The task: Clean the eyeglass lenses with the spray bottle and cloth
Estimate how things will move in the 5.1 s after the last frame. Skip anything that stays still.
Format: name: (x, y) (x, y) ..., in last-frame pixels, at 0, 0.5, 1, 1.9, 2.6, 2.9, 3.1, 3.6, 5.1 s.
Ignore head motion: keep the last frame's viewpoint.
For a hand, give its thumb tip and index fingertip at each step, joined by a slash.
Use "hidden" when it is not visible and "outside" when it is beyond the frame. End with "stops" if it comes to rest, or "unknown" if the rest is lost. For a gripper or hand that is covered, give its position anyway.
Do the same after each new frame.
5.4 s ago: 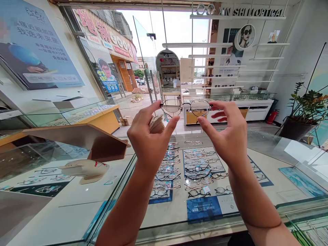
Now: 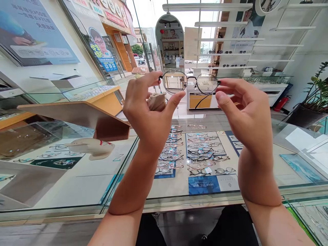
beige cleaning cloth: (156, 103) (154, 100) (154, 97) (159, 106) (158, 106) (157, 105) (158, 105) (161, 104) (161, 108)
left hand: (181, 93)/(166, 76) (179, 96)/(161, 71) (178, 91)/(160, 70) (185, 94)/(157, 72) (181, 93)/(155, 68) (185, 93)/(158, 67) (187, 93)/(160, 68) (186, 92)/(160, 67) (178, 84)/(163, 74)
right hand: (217, 95)/(216, 83) (223, 93)/(219, 80) (224, 95)/(221, 78) (223, 86)/(218, 83) (229, 85)/(225, 85) (230, 82)/(228, 86) (232, 83)/(232, 81) (232, 82)/(232, 79) (230, 81)/(221, 83)

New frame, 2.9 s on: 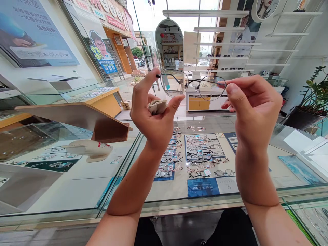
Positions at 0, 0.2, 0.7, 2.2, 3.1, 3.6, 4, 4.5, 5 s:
black round-rimmed eyeglasses: (192, 85) (194, 85) (194, 85) (189, 84) (201, 85) (199, 114) (195, 123) (195, 130) (195, 133)
beige cleaning cloth: (157, 107) (158, 107) (161, 106) (160, 110) (182, 140) (156, 142) (155, 130) (152, 130) (151, 129)
left hand: (184, 95)/(158, 71) (186, 95)/(160, 71) (185, 95)/(161, 71) (177, 87)/(163, 77) (192, 90)/(197, 98) (160, 115)/(154, 121) (162, 125)/(159, 129) (159, 124)/(157, 128) (159, 123)/(156, 128)
right hand: (227, 85)/(226, 89) (230, 87)/(229, 84) (230, 85)/(230, 82) (227, 84)/(219, 86) (201, 103)/(200, 105) (199, 120)/(200, 122) (198, 128)/(198, 129) (199, 131)/(198, 134) (199, 132)/(197, 133)

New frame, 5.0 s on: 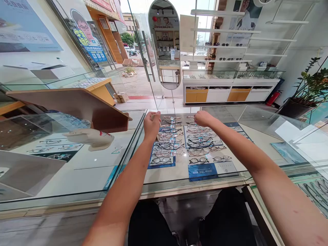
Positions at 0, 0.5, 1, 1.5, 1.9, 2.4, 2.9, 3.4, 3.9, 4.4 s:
thin rose-gold eyeglasses: (197, 114) (196, 113) (191, 108) (184, 117) (184, 114) (188, 116) (188, 115) (190, 115) (192, 114) (189, 114)
beige cleaning cloth: (152, 118) (152, 117) (152, 117) (167, 122) (172, 121) (173, 120) (172, 121) (172, 120) (171, 119) (175, 122)
left hand: (159, 111)/(157, 117) (160, 111)/(158, 117) (162, 112)/(159, 118) (175, 120)/(174, 124) (181, 123)/(178, 123) (181, 123)/(177, 123) (182, 123)/(178, 123) (174, 120)/(175, 120) (172, 118)/(171, 119) (176, 123)/(177, 111)
right hand: (198, 121)/(197, 123) (197, 113)/(198, 115) (198, 110)/(195, 111) (189, 122)/(183, 121) (186, 127)/(179, 122) (185, 128)/(179, 126) (183, 123)/(183, 124) (187, 123)/(188, 125) stops

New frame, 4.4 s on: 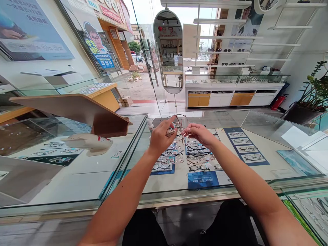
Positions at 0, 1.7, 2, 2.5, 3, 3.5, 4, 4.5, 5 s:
thin rose-gold eyeglasses: (181, 125) (200, 115) (203, 114) (201, 112) (194, 121) (183, 127) (188, 123) (194, 118) (193, 119)
beige cleaning cloth: (170, 131) hidden (141, 142) stops
small white spray bottle: (150, 124) (150, 124) (150, 124) (149, 122) (157, 127) (170, 131) (178, 137) (147, 120) (153, 123)
right hand: (185, 130)/(189, 132) (202, 114)/(202, 115) (203, 114)/(203, 115) (203, 115)/(203, 117) (188, 125)/(189, 127) (180, 133)/(182, 136) (187, 125)/(188, 128) (193, 121)/(194, 123) (191, 122)/(193, 124)

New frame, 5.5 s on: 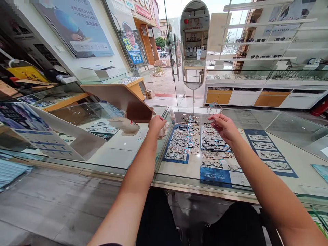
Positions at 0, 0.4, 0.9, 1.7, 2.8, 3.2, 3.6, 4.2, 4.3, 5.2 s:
thin rose-gold eyeglasses: (214, 113) (213, 113) (218, 112) (215, 114) (208, 118) (206, 117) (206, 117) (202, 116) (201, 117) (201, 122)
beige cleaning cloth: (162, 131) (161, 132) (158, 111) (206, 132) (208, 131) (202, 132) (203, 133) (196, 128) stops
left hand: (166, 122)/(163, 121) (167, 123)/(163, 124) (147, 102)/(150, 104) (206, 121)/(199, 123) (212, 127)/(210, 128) (207, 122)/(205, 126) (204, 119)/(206, 125) (194, 112)/(196, 120) (193, 112)/(196, 120) (205, 123)/(200, 121)
right hand: (212, 116)/(213, 119) (213, 116)/(213, 118) (220, 113)/(218, 114) (215, 115)/(213, 117) (209, 117)/(207, 120) (206, 119)/(205, 122) (206, 120)/(205, 122) (207, 122)/(208, 125) (204, 124)/(206, 127) (200, 128)/(202, 130)

